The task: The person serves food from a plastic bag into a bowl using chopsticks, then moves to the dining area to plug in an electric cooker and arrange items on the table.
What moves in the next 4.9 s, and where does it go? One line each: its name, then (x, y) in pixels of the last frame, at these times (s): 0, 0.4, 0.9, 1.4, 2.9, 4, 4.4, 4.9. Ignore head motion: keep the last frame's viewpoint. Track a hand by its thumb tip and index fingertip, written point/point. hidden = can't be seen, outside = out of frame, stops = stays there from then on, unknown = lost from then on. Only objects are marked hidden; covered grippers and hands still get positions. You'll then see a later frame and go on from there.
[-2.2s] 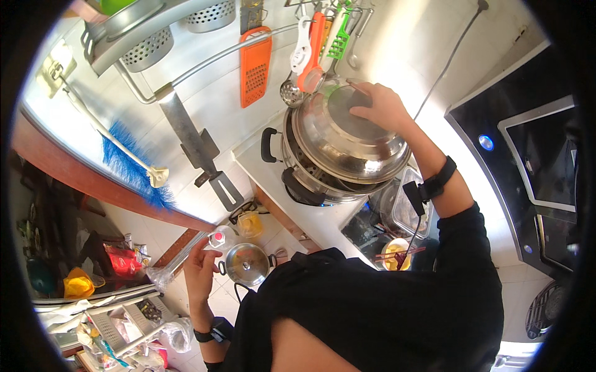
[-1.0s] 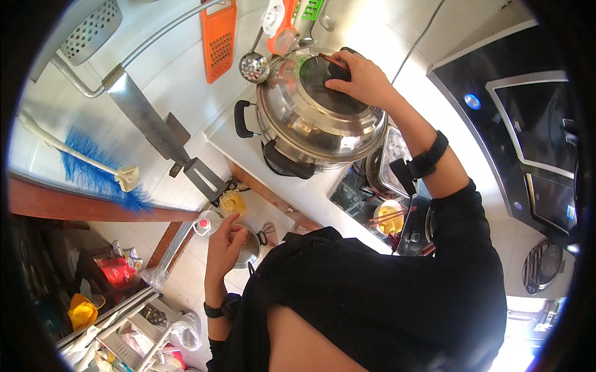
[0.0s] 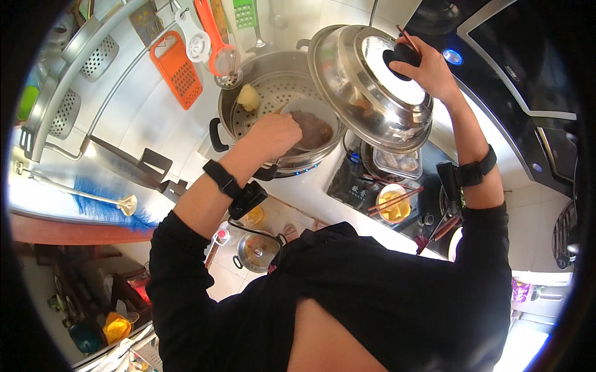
steel steamer lid: (372, 86) (372, 88) (334, 74) (299, 98) (282, 113) hidden hidden hidden
pair of reddish-brown chopsticks: (408, 38) (404, 41) (354, 24) (297, 43) (293, 64) (109, 276) (70, 235) (58, 224)
small white bowl: (309, 126) (299, 110) (288, 138) (212, 202) (221, 327) (100, 294) (65, 241) (52, 228)
brown meat pieces: (312, 129) (304, 109) (264, 147) (206, 207) (220, 329) (100, 296) (66, 242) (53, 228)
left hand: (285, 140)/(286, 140) (288, 126)/(289, 125) (271, 141)/(272, 138) (212, 251)/(210, 249) (246, 336)/(242, 337) (113, 312)/(107, 308) (92, 296)/(85, 298) (87, 293)/(85, 298)
right hand: (392, 63)/(399, 44) (393, 67)/(396, 45) (351, 44)/(348, 29) (306, 72)/(300, 47) (278, 83)/(270, 47) (95, 278)/(104, 281) (57, 229)/(64, 235) (44, 220)/(50, 222)

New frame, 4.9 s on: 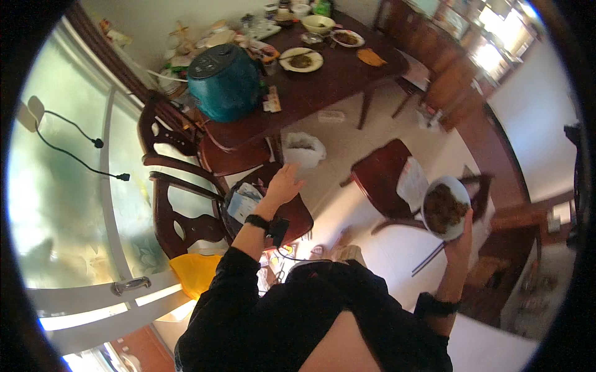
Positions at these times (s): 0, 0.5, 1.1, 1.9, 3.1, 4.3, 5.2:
pair of reddish-brown chopsticks: (435, 255) (429, 151) (385, 103) (375, 92) (289, 59) hidden (281, 8)
small white bowl: (446, 208) (419, 114) (369, 85) (357, 75) (353, 52) stops
brown meat pieces: (444, 208) (417, 115) (369, 85) (356, 75) (352, 51) stops
flat tan and black box: (273, 99) (273, 99) (273, 99) (328, 84) (335, 75) stops
green lighter: hidden (262, 85) (262, 85) (311, 85) hidden hidden (318, 71)
left hand: (301, 182)/(296, 163) (288, 128)/(272, 118) (287, 131)/(275, 120) (336, 106)/(317, 97) (249, 69)/(239, 62) (191, 129)/(200, 127) (193, 110)/(200, 114)
right hand: (471, 211)/(458, 201) (436, 105)/(425, 109) (382, 73)/(378, 81) (363, 68)/(365, 73) (287, 65)/(282, 64) (291, 69)/(286, 69) (278, 20)/(268, 18)

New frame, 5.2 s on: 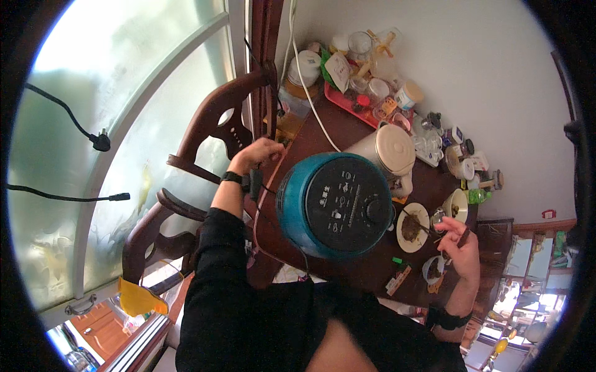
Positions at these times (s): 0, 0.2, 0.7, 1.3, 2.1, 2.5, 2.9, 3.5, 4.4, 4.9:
pair of reddish-brown chopsticks: (463, 238) (480, 242) (489, 245) (476, 233) (390, 210) (367, 202) (361, 207) (387, 249) (393, 292) hidden
black air fryer basket: (372, 218) (372, 218) (372, 218) (372, 218) (372, 218) (355, 211) (349, 215) (348, 236) (357, 244) (369, 261)
black air fryer power cord: (262, 177) (263, 178) (250, 172) (229, 163) (217, 124) (201, 114) (224, 184) stops
left hand: (282, 148)/(283, 157) (275, 153)/(282, 163) (256, 144)/(265, 153) (214, 160)/(233, 137) (241, 143)/(238, 147) (227, 138)/(208, 125) (265, 160)/(235, 130) (335, 228)/(328, 186) (331, 235)/(326, 212) (235, 340)/(224, 333)
right hand: (444, 241)/(445, 217) (458, 242)/(460, 218) (467, 242)/(470, 218) (456, 234)/(457, 213) (391, 224)/(392, 203) (357, 228)/(357, 205) (354, 228)/(352, 213) (380, 265)/(379, 257) (385, 278)/(386, 267) (326, 311)/(322, 302)

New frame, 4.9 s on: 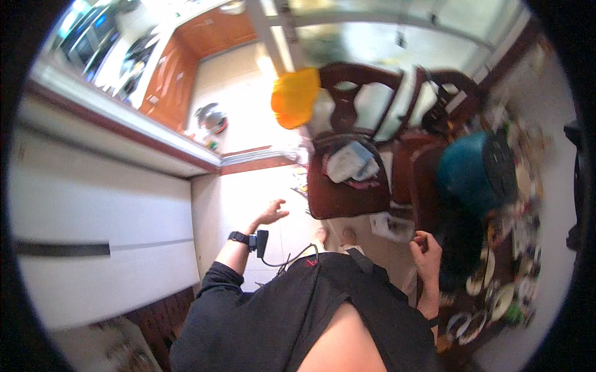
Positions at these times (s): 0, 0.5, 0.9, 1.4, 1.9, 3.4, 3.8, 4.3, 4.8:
pair of reddish-brown chopsticks: hidden hidden hidden (417, 321) (426, 322) (418, 332) (414, 329) (428, 304) (442, 302)
brown meat pieces: (458, 324) (458, 324) (458, 324) (458, 324) (458, 321) (449, 236) stops
black air fryer basket: (458, 246) (458, 246) (458, 246) (458, 246) (458, 246) (458, 246) (458, 246) (458, 244) (470, 241)
left hand: (289, 212)/(284, 200) (227, 232)/(222, 227) (217, 196)/(218, 193) (289, 183)/(288, 177) (335, 196)/(335, 188) (445, 237)/(451, 232) (430, 227)/(432, 221) (445, 142)/(439, 141) (472, 122)/(465, 136)
right hand: (414, 244)/(418, 235) (298, 200)/(297, 190) (304, 197)/(311, 188) (443, 317)/(438, 315) (446, 326)/(446, 326) (443, 328)/(440, 326) (441, 324)/(436, 323) (430, 287)/(435, 284) (441, 290)/(444, 285)

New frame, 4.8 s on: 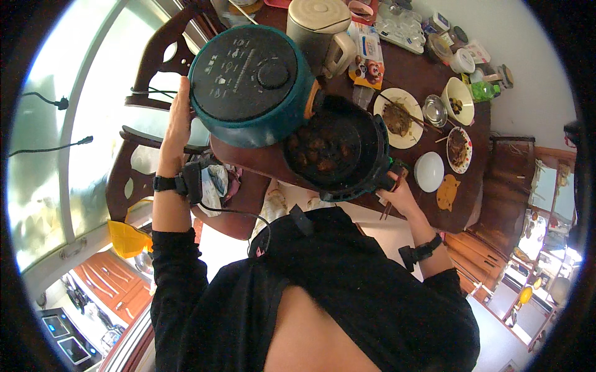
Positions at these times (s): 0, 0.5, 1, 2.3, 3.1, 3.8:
pair of reddish-brown chopsticks: (392, 195) (355, 162) (383, 190) (375, 210) (379, 207) (385, 204)
brown meat pieces: (319, 149) (319, 147) (319, 145) (328, 165) (338, 175) (339, 159)
black air fryer basket: (335, 149) (314, 121) (337, 135) (353, 167) (349, 167) (349, 153)
left hand: (181, 79)/(206, 83) (179, 85)/(195, 80) (178, 89)/(191, 83) (314, 144)/(326, 125) (336, 174)/(350, 170) (329, 163)/(336, 154)
right hand: (377, 190)/(377, 177) (336, 155)/(339, 138) (367, 183)/(371, 168) (368, 211)/(371, 198) (370, 210)/(370, 200) (372, 199)/(379, 180)

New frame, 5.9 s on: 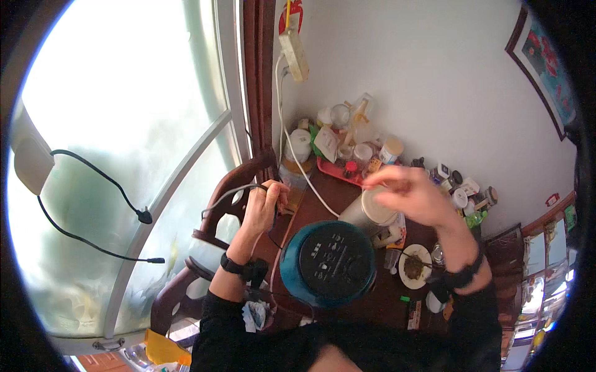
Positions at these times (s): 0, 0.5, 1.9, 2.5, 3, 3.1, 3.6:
pair of reddish-brown chopsticks: (396, 186) (344, 180) (278, 208) (261, 214) (236, 224) (230, 229) (264, 235)
black air fryer power cord: (240, 188) (200, 184) (242, 214) (224, 210) (217, 220) (214, 225) (221, 244)
left hand: (276, 181)/(285, 193) (224, 207)/(223, 210) (313, 237)/(307, 230) (231, 243)/(223, 234) (205, 227)/(197, 220) (209, 227)/(199, 218) (198, 229)/(197, 225)
right hand: (376, 198)/(368, 184) (327, 199)/(318, 193) (276, 216)/(277, 209) (245, 218)/(237, 205) (237, 225)/(229, 219) (230, 229)/(222, 224) (260, 239)/(237, 234)

